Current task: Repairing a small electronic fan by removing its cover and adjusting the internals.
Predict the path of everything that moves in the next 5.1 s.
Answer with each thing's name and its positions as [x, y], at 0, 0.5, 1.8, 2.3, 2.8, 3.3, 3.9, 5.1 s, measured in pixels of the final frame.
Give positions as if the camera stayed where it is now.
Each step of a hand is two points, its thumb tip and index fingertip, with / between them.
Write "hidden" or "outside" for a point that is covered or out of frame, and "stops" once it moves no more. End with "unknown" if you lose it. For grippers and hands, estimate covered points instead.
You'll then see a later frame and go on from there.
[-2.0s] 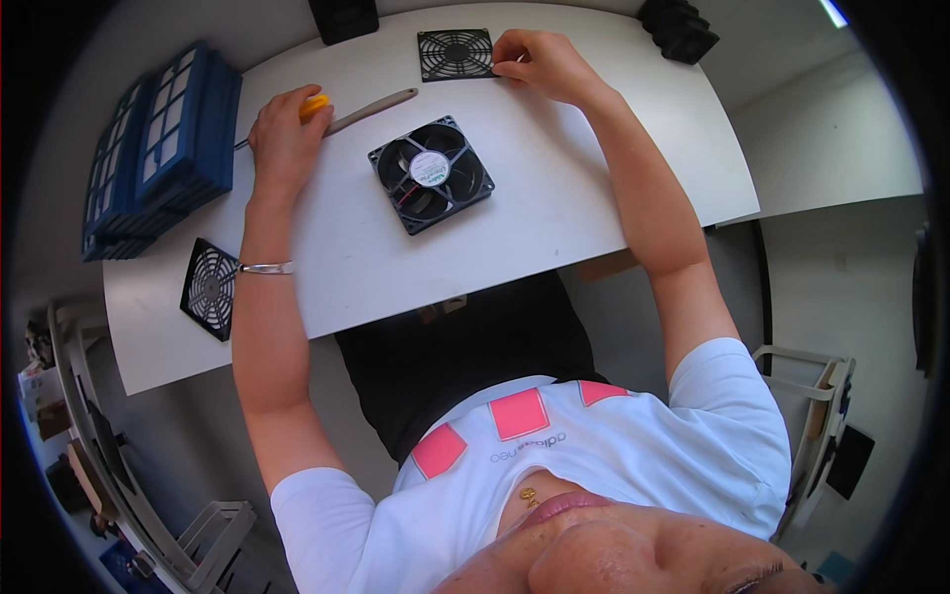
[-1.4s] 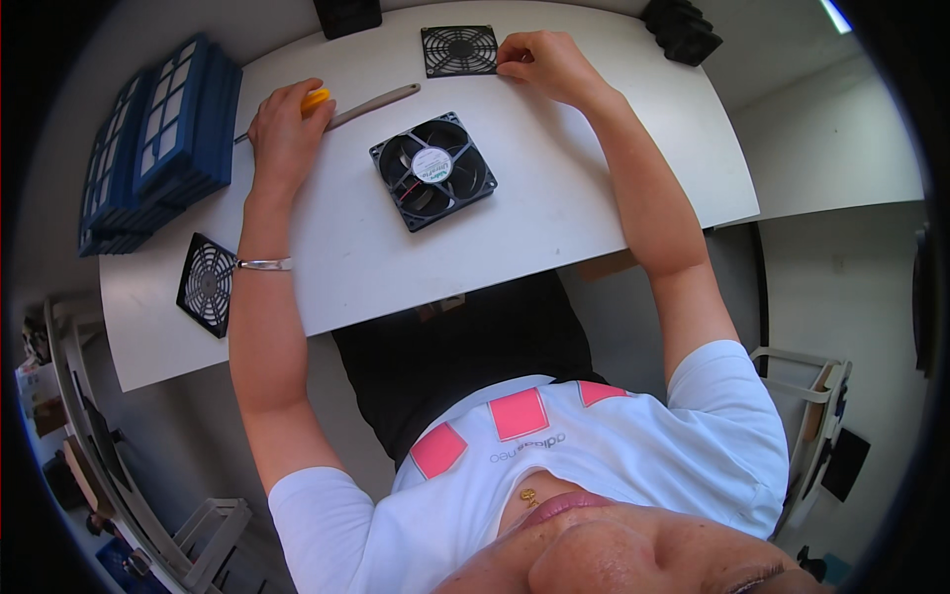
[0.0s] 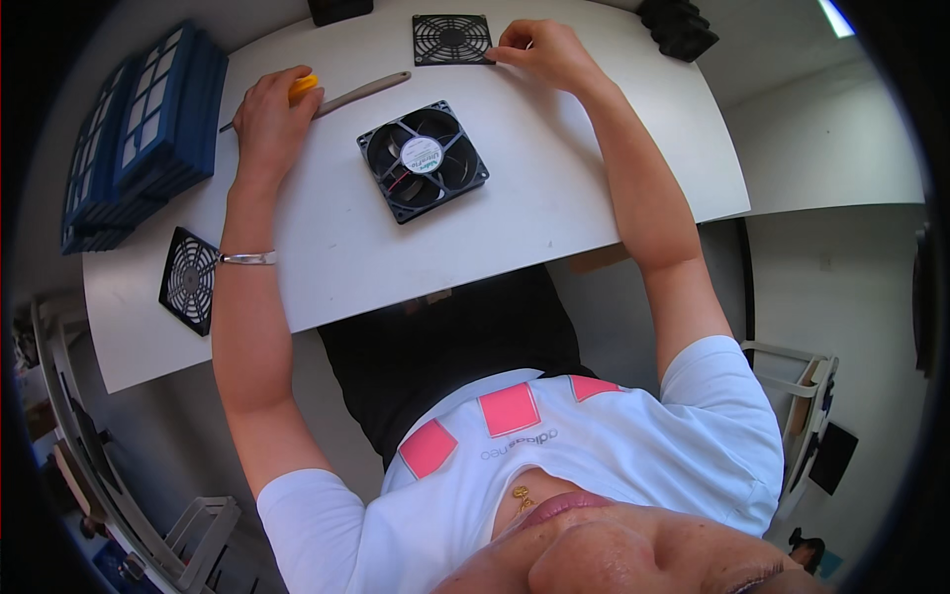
gray toothbrush: [353, 95] [353, 95] [353, 95] [353, 95] [335, 91] [351, 80] [335, 85] [330, 92]
left hand: [312, 90]/[301, 71] [300, 64]/[296, 57] [294, 175]/[273, 135] [228, 223]/[213, 203] [312, 105]/[316, 85] [300, 58]/[316, 70] [299, 67]/[310, 88] [297, 73]/[307, 80]
right hand: [491, 54]/[505, 50] [457, 43]/[467, 39] [420, 101]/[418, 97] [418, 113]/[442, 108] [418, 121]/[445, 114] [420, 124]/[449, 118] [448, 129]/[463, 122] [455, 131]/[464, 118]

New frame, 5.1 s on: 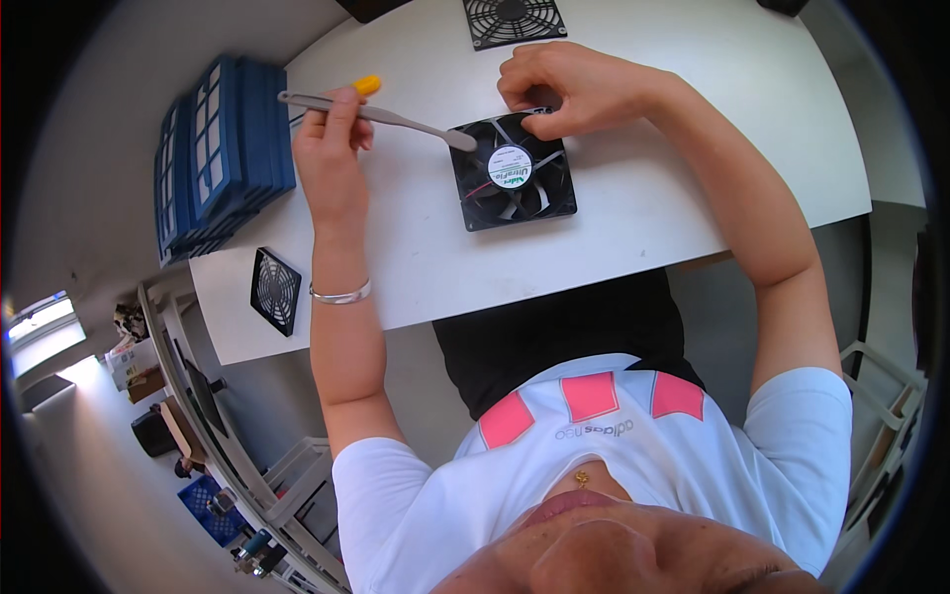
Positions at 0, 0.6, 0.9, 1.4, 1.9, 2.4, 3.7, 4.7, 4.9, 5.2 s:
black square computer fan: [511, 169] [510, 174] [507, 174] [504, 173] [502, 172] [498, 172] [492, 190] [504, 163] stops
gray toothbrush: [377, 114] [403, 109] [413, 113] [412, 108] [427, 105] [440, 109] [423, 110] [390, 101] stops
left hand: [348, 88]/[365, 89] [364, 93]/[391, 96] [370, 92]/[392, 93] [382, 96]/[392, 94] [373, 89]/[397, 90] [380, 93]/[406, 92] [378, 95]/[394, 88] [354, 86]/[367, 82] [355, 89]/[368, 86] [346, 88]/[358, 89]
right hand: [537, 122]/[547, 105] [511, 121]/[537, 110] [502, 113]/[523, 108] [501, 109]/[518, 105] [521, 104]/[536, 112] [511, 104]/[525, 116] [488, 119]/[476, 112] [525, 118]/[480, 105] stops

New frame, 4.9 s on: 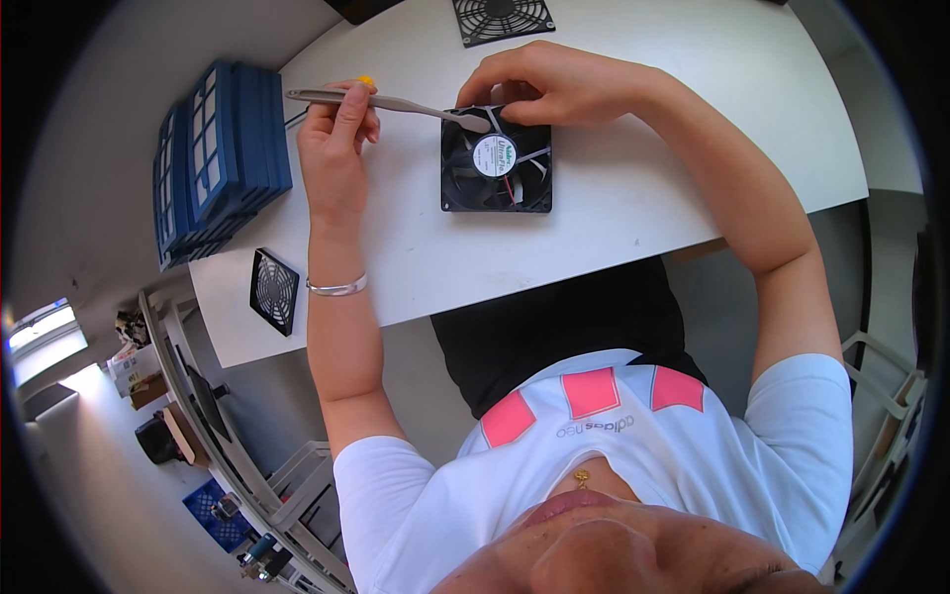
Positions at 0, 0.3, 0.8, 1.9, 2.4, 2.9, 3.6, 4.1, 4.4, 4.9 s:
gray toothbrush: [389, 102] [384, 105] [371, 117] [345, 122] [353, 123] [377, 131] [355, 124] [367, 120] [368, 114] [368, 133]
left hand: [348, 89]/[360, 86] [339, 89]/[351, 90] [332, 93]/[346, 91] [325, 99]/[323, 95] [328, 99]/[327, 91] [345, 98]/[348, 90] [335, 99]/[336, 92] [344, 96]/[346, 89] [355, 95]/[347, 95] [401, 126]/[380, 128]
right hand: [510, 110]/[468, 104] [511, 109]/[469, 103] [516, 111]/[465, 106] [526, 126]/[503, 109] [528, 130]/[516, 112] [524, 134]/[494, 113] [520, 164]/[522, 121] [520, 166]/[527, 123] [521, 164]/[524, 125] [522, 155]/[501, 122]

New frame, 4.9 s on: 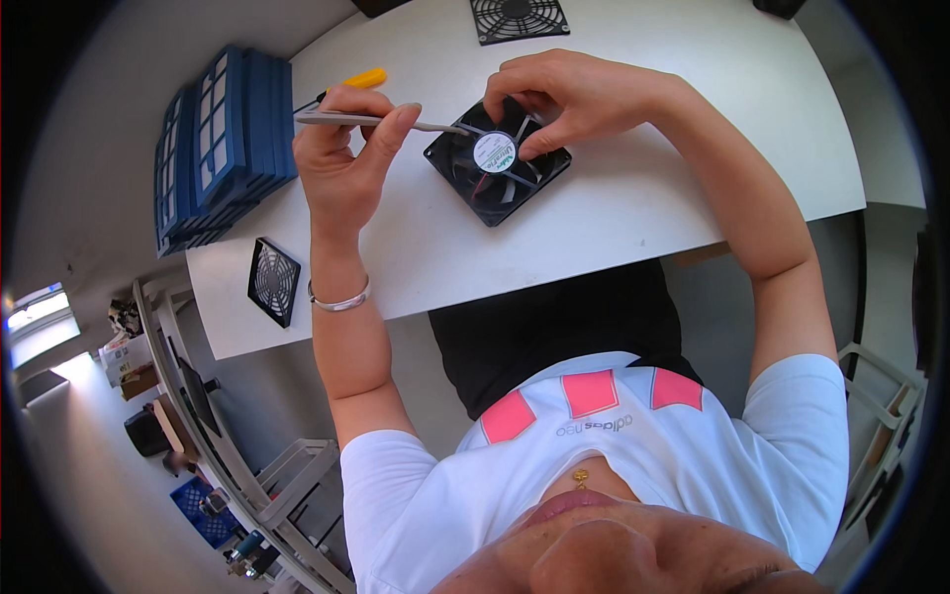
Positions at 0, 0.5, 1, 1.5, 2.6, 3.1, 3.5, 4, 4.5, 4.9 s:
gray toothbrush: [383, 122] [370, 131] [389, 136] [361, 145] [380, 144] [361, 130] [405, 131] [397, 133] [398, 139] [378, 136]
left hand: [416, 116]/[395, 117] [390, 116]/[374, 126] [404, 121]/[385, 135] [363, 123]/[350, 137] [398, 117]/[378, 138] [355, 110]/[345, 126] [423, 115]/[404, 125] [414, 115]/[396, 129] [426, 113]/[407, 136] [398, 108]/[383, 132]
right hand: [532, 153]/[513, 120] [531, 153]/[525, 118] [532, 152]/[520, 118] [544, 134]/[503, 116] [547, 130]/[517, 116] [546, 131]/[514, 118] [546, 129]/[513, 119] [549, 151]/[521, 122] [546, 149]/[525, 120] [530, 126]/[509, 103]

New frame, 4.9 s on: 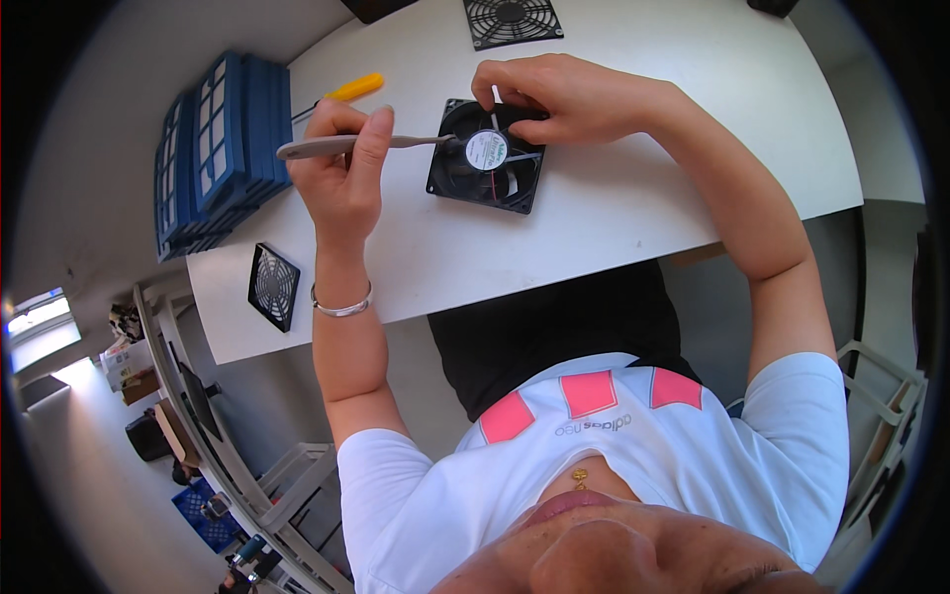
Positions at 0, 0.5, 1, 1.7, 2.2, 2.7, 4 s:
gray toothbrush: [373, 143] [372, 131] [365, 123] [374, 113] [380, 117] [357, 126] [381, 117]
left hand: [392, 115]/[377, 139] [374, 113]/[362, 126] [352, 108]/[354, 119] [361, 99]/[374, 106] [357, 100]/[370, 112] [332, 107]/[350, 117] [358, 103]/[375, 110]
right hand: [523, 130]/[502, 107] [517, 116]/[502, 96] [510, 87]/[525, 80] [526, 126]/[535, 119] [529, 126]/[539, 119] [528, 127]/[538, 119] [515, 112]/[516, 98]

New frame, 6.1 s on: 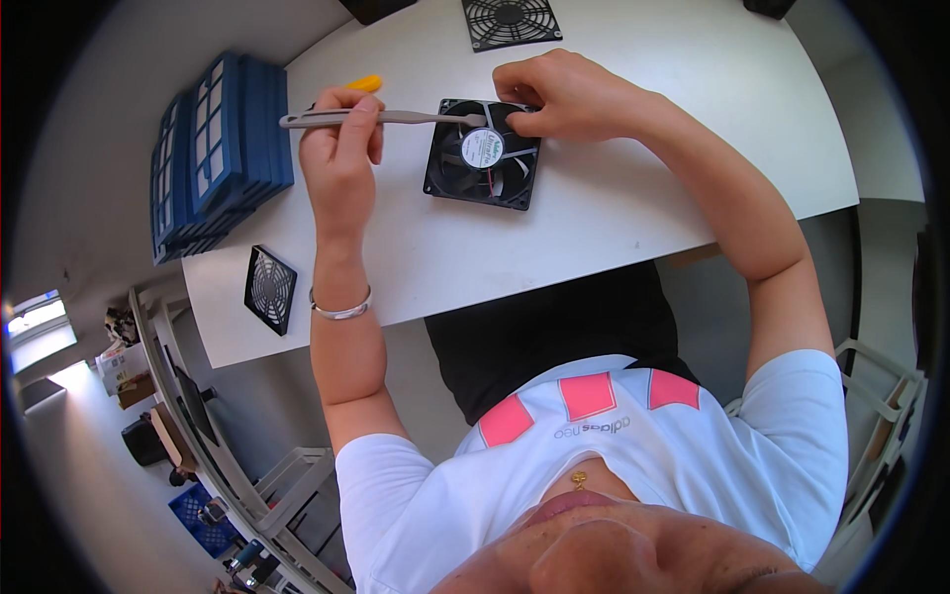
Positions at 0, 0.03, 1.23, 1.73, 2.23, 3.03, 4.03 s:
gray toothbrush: [384, 116] [385, 116] [353, 120] [372, 123] [386, 121] stops
left hand: [357, 97]/[371, 110] [363, 97]/[376, 109] [333, 101]/[349, 111] [354, 102]/[368, 111] [377, 101]/[390, 110] [372, 101]/[386, 111] [354, 102]/[368, 106]

